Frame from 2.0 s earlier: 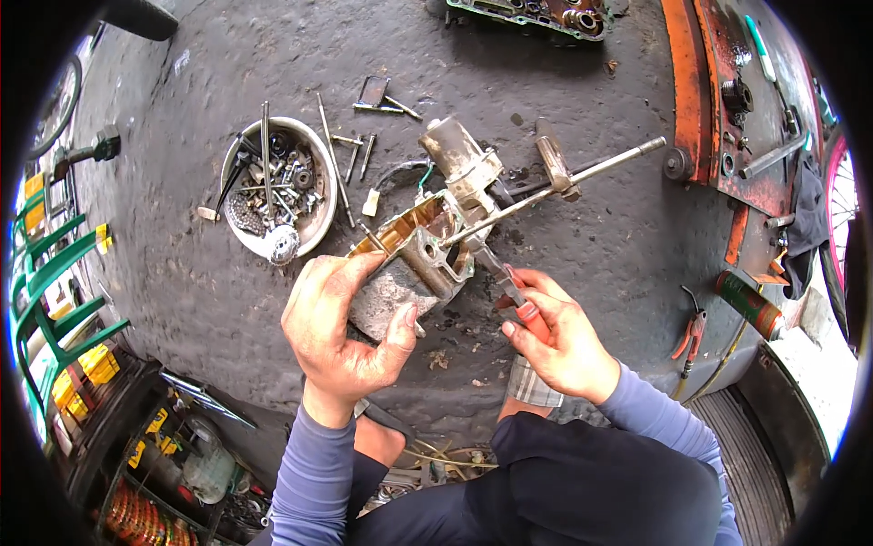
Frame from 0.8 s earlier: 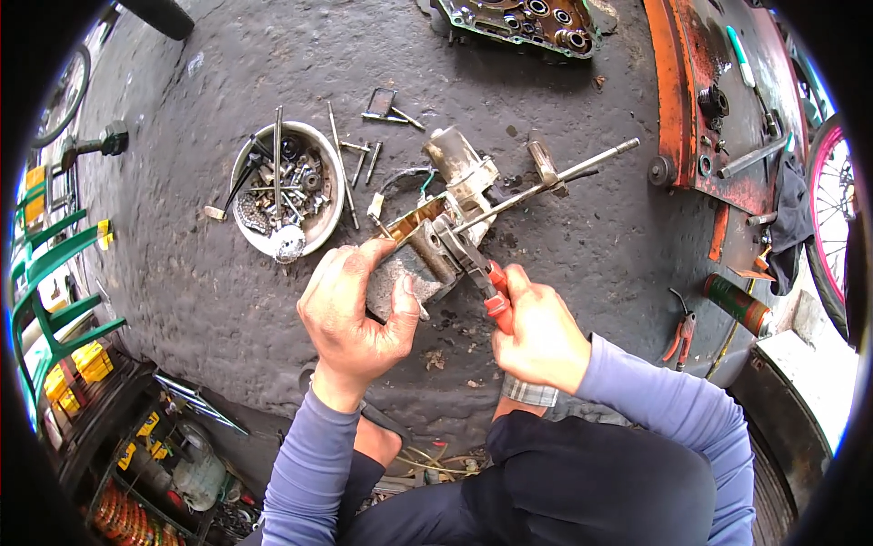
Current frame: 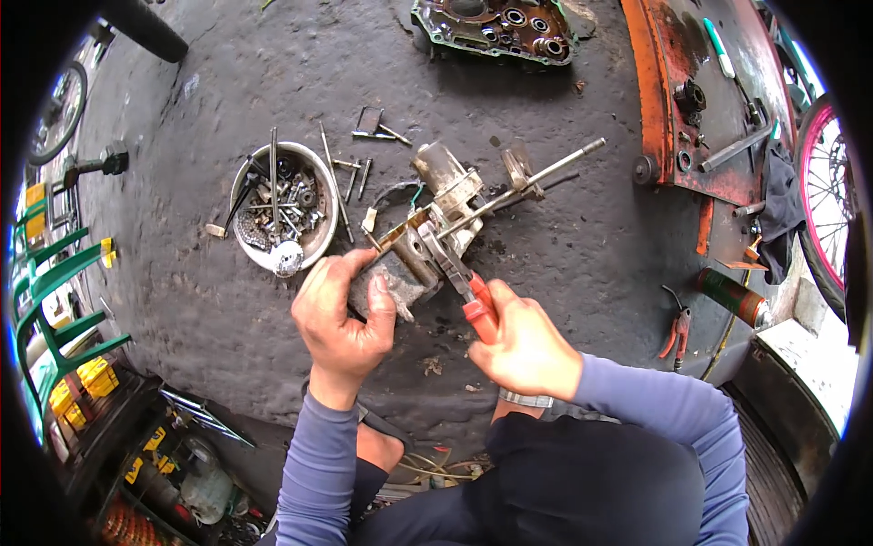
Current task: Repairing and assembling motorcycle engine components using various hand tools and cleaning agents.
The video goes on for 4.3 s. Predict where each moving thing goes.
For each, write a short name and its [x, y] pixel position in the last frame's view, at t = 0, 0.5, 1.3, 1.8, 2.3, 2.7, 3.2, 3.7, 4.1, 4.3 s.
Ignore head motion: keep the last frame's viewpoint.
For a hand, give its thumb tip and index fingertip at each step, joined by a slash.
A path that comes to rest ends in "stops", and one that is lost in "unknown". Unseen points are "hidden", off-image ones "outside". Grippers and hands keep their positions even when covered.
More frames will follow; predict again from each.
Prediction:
red-handled pliers: [461, 283] [479, 279] [556, 324] [541, 273] stops
grey cloth rag: [777, 212] [777, 212] [777, 212] hidden hidden [721, 386] [629, 326] [618, 331] [648, 328] [637, 311]
left hand: [378, 279]/[372, 255] [377, 285]/[369, 260] [554, 332]/[546, 317] [739, 281]/[751, 208] [820, 323]/[840, 304] [617, 419]/[619, 397] [586, 418]/[620, 394] [558, 346]/[552, 333] [620, 349]/[614, 315] [610, 335]/[611, 319]
right hand: [488, 333]/[482, 299] [505, 322]/[493, 259] [715, 257]/[727, 251] unknown

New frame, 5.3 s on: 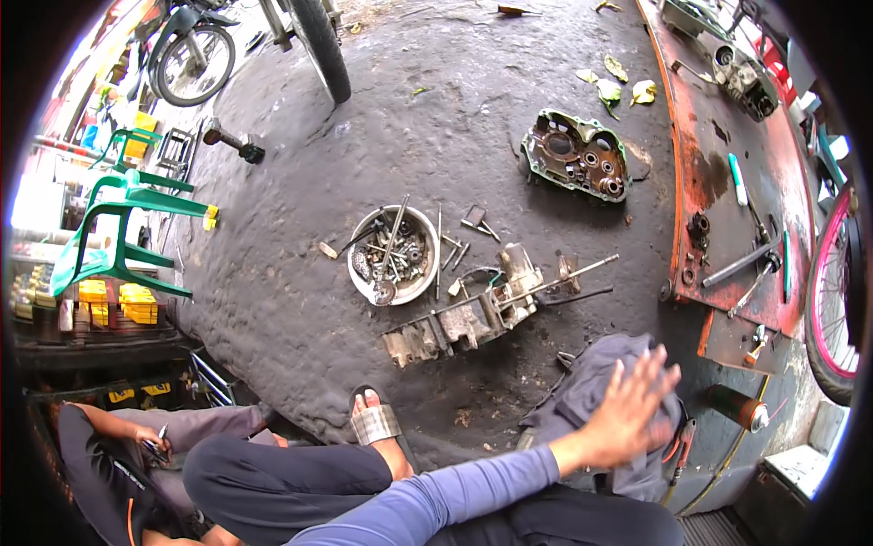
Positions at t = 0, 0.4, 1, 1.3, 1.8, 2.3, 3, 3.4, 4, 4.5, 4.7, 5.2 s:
red-handled pliers: [567, 362] [567, 362] [597, 378] [597, 381] [602, 380] [607, 379] [618, 369] [578, 382] [567, 384] hidden hidden hidden
grey cloth rag: [607, 409] [623, 402] [698, 454] [705, 443] [615, 420] [614, 422] [646, 411] [634, 405] [606, 405] [575, 360] [570, 350] [557, 348]
engine crankcase half with long studs: [471, 314] [471, 314] [471, 314] [471, 314] [471, 314] [471, 314] [471, 314] [471, 314] [471, 314] [488, 304] [494, 304] [488, 316]
left hand: [660, 433]/[668, 370] [677, 446]/[676, 398] [602, 381]/[605, 369] [576, 391]/[582, 372] [567, 440]/[553, 425] [578, 448]/[586, 389] [541, 421]/[549, 383] [583, 382]/[584, 361] [553, 400]/[554, 381] [471, 329]/[457, 293] [469, 325]/[461, 300] [480, 341]/[470, 320]
right hand: [542, 359]/[547, 338] [540, 357]/[546, 336] [549, 374]/[558, 355] [608, 411]/[619, 397] [583, 416]/[596, 403] [569, 409]/[582, 396] [622, 426]/[654, 398] [572, 398]/[611, 357] [559, 403]/[578, 366] [550, 327]/[561, 316] [545, 304]/[548, 299] [526, 340]/[533, 301]

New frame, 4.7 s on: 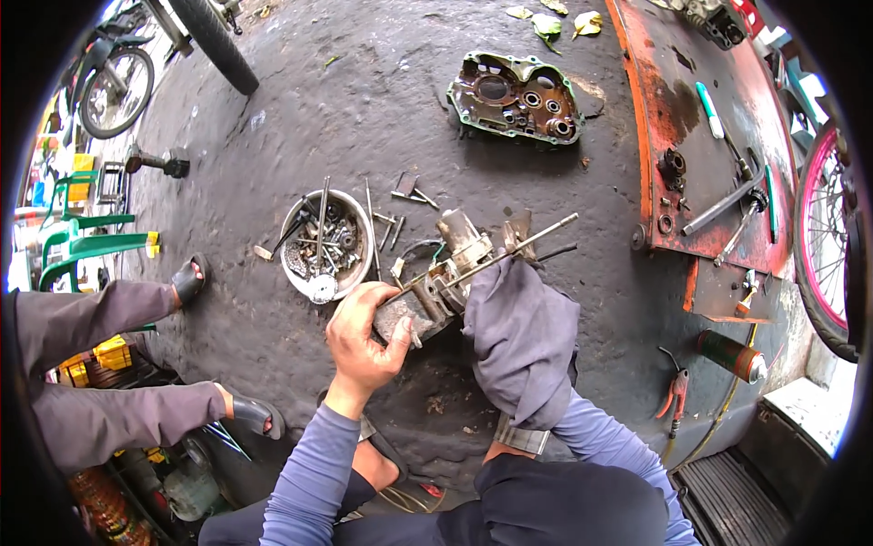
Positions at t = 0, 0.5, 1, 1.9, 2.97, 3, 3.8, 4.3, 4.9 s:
red-handled pliers: hidden hidden hidden [533, 335] [545, 332] [530, 327] [535, 318] [539, 313] [601, 382]
grey cloth rag: [522, 339] [522, 330] [516, 336] [546, 365] [564, 379] [557, 373] [503, 356] [542, 358] [597, 406]
engine crankcase half with long studs: [436, 284] [433, 298] [442, 295] [440, 283] [443, 276] [441, 276] [430, 285] [416, 282] [415, 278]
left hand: [406, 318]/[391, 291] [421, 335]/[405, 313] [407, 323]/[393, 306] [391, 313]/[383, 300] [388, 307]/[382, 293] [388, 307]/[382, 293] [388, 315]/[380, 301] [370, 305]/[365, 292] [376, 302]/[368, 291]
right hand: [489, 280]/[494, 273] [479, 318]/[480, 274] [472, 338]/[469, 319] [514, 364]/[545, 304] [518, 373]/[529, 359] [513, 371]/[524, 358] [466, 345]/[462, 314] [508, 356]/[507, 325] [649, 432]/[652, 436]

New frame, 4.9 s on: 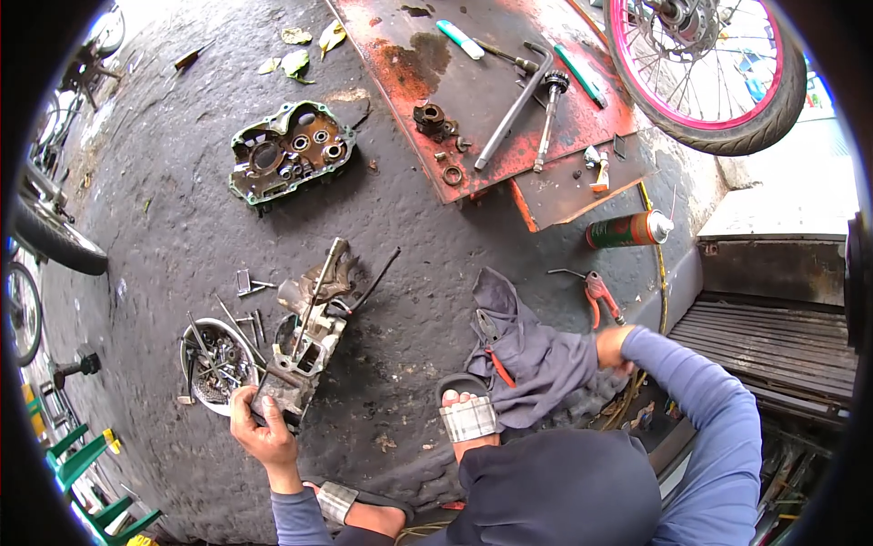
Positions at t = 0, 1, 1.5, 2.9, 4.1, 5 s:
grey cloth rag: [535, 358] [533, 348] [533, 348] [559, 375] [546, 383] hidden
engine crankcase half with long studs: [303, 348] [307, 347] [307, 350] [285, 362] stops
left hand: [272, 391]/[263, 385] [270, 393]/[264, 386] [272, 393]/[263, 386] [533, 371]/[530, 353] [508, 406]/[519, 357] unknown
right hand: [607, 345]/[613, 346] [606, 178]/[604, 167] [600, 179]/[599, 166] [563, 366]/[548, 356] [548, 345]/[527, 337] unknown

